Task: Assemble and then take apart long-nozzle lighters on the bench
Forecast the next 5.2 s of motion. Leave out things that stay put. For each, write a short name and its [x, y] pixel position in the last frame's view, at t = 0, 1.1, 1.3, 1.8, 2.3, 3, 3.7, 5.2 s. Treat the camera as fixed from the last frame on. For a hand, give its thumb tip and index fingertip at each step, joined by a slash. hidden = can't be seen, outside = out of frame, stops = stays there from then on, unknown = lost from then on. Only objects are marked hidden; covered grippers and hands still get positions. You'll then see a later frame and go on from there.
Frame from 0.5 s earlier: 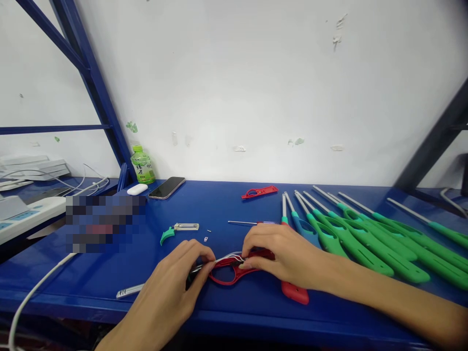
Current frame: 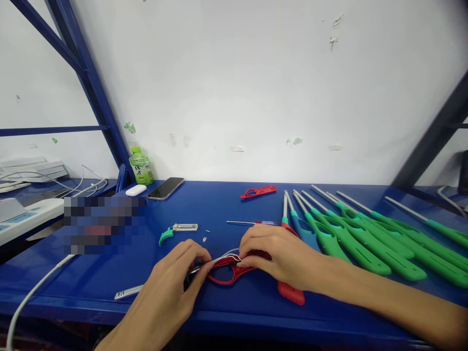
assembled red long-nozzle lighter: [288, 241] [288, 240] [288, 240] [288, 240] [288, 240] [288, 240] [287, 235] [292, 230]
left hand: [212, 261]/[210, 268] [210, 262]/[208, 272] [210, 263]/[216, 261] [209, 264]/[227, 258] [209, 265]/[227, 258] [204, 260]/[220, 251] [205, 263]/[218, 259] [202, 260]/[214, 246]
right hand: [239, 263]/[240, 266] [238, 257]/[241, 263] [238, 259]/[242, 264] [239, 260]/[243, 264] [240, 264]/[241, 267] [241, 261]/[242, 264] [249, 275]/[251, 267] [245, 269]/[246, 266]

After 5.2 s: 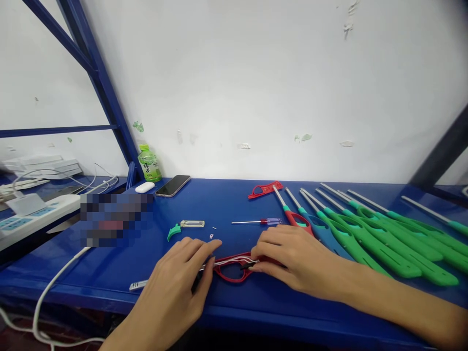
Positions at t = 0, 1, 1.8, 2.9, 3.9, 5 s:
green lighter trigger: [174, 231] [200, 244] [237, 266] stops
left hand: [209, 256]/[221, 242] [188, 247]/[197, 242] [224, 265]/[238, 261] [224, 265]/[236, 265] [214, 263]/[237, 256] [221, 269]/[240, 256]

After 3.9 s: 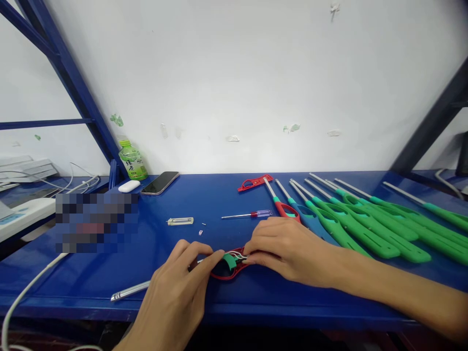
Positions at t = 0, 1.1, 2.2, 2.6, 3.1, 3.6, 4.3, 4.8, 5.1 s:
open red lighter body with metal nozzle: [230, 264] [231, 265] [234, 270] [235, 270] [235, 271] [235, 273] [227, 274] [227, 274] [227, 267]
green lighter trigger: [230, 260] [230, 261] [233, 267] [233, 268] [232, 269] [236, 270] [231, 266] stops
left hand: [202, 261]/[226, 252] [209, 266]/[229, 252] [223, 275]/[235, 260] [226, 281]/[232, 261] [211, 281]/[232, 258] [218, 267]/[230, 270] [188, 292]/[196, 272] [174, 289]/[200, 278] [174, 283]/[200, 264]
right hand: [246, 261]/[244, 260] [247, 264]/[245, 262] [250, 271]/[253, 272] [250, 275]/[249, 271] [249, 280]/[252, 276] [248, 277]/[248, 277] [249, 277]/[249, 274] [248, 277]/[248, 275] [248, 274]/[248, 269]

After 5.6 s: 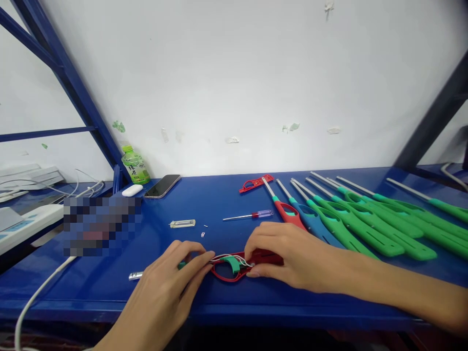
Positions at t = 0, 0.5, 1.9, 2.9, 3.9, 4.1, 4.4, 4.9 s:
left hand: [206, 265]/[217, 258] [209, 262]/[223, 260] [211, 265]/[232, 258] [211, 265]/[229, 264] [213, 267]/[231, 264] [213, 265]/[234, 262] [215, 264]/[231, 260] [181, 231]/[188, 219]
right hand: [250, 277]/[249, 265] [250, 258]/[244, 261] [250, 255]/[245, 256] [254, 247]/[248, 250] [249, 242]/[245, 247] [247, 246]/[246, 249] [250, 245]/[247, 247] [252, 236]/[248, 237]

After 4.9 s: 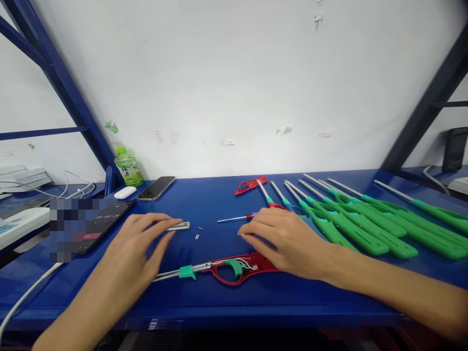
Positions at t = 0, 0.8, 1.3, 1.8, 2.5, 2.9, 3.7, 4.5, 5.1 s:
clear lighter fuel tank: [178, 226] [246, 232] [249, 226] [249, 227] [253, 223] [253, 223] [255, 217] stops
small white valve lever: [197, 237] [197, 237] [197, 237] [198, 235] [236, 219] [240, 219] [242, 212] stops
left hand: [175, 234]/[182, 222] [234, 232]/[240, 233] [190, 229]/[194, 229] [196, 234]/[196, 238] [236, 220]/[230, 231] [235, 219]/[233, 230] [230, 211]/[233, 215] [232, 212]/[233, 214] [229, 207]/[234, 215]
right hand: [246, 238]/[242, 239] [245, 245]/[236, 224] [248, 231]/[242, 224] [249, 231]/[243, 225] [250, 228]/[246, 223] [250, 227]/[244, 222] [254, 223]/[243, 214] [255, 222]/[243, 214] [255, 225]/[240, 219]

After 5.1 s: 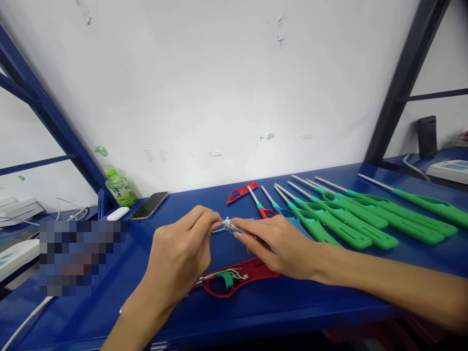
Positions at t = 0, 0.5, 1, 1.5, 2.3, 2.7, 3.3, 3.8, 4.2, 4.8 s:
clear lighter fuel tank: [237, 229] [236, 236] [239, 225] [245, 250] [249, 268] [250, 267] [245, 260] [243, 256] stops
small white valve lever: [224, 223] [224, 227] [229, 217] [238, 247] [243, 270] [244, 270] [236, 261] [234, 258] stops
left hand: [213, 220]/[219, 227] [204, 225]/[218, 230] [213, 219]/[219, 223] [220, 265]/[232, 264] [222, 265]/[236, 267] [223, 265]/[231, 270] [217, 263]/[228, 264] [218, 263]/[229, 260] stops
right hand: [238, 235]/[226, 230] [237, 246]/[225, 233] [239, 232]/[232, 230] [239, 270]/[243, 261] [245, 264]/[242, 267] [243, 263]/[240, 267] [245, 270]/[251, 267] [239, 272]/[249, 262] [238, 258]/[246, 258] [238, 260]/[246, 259]

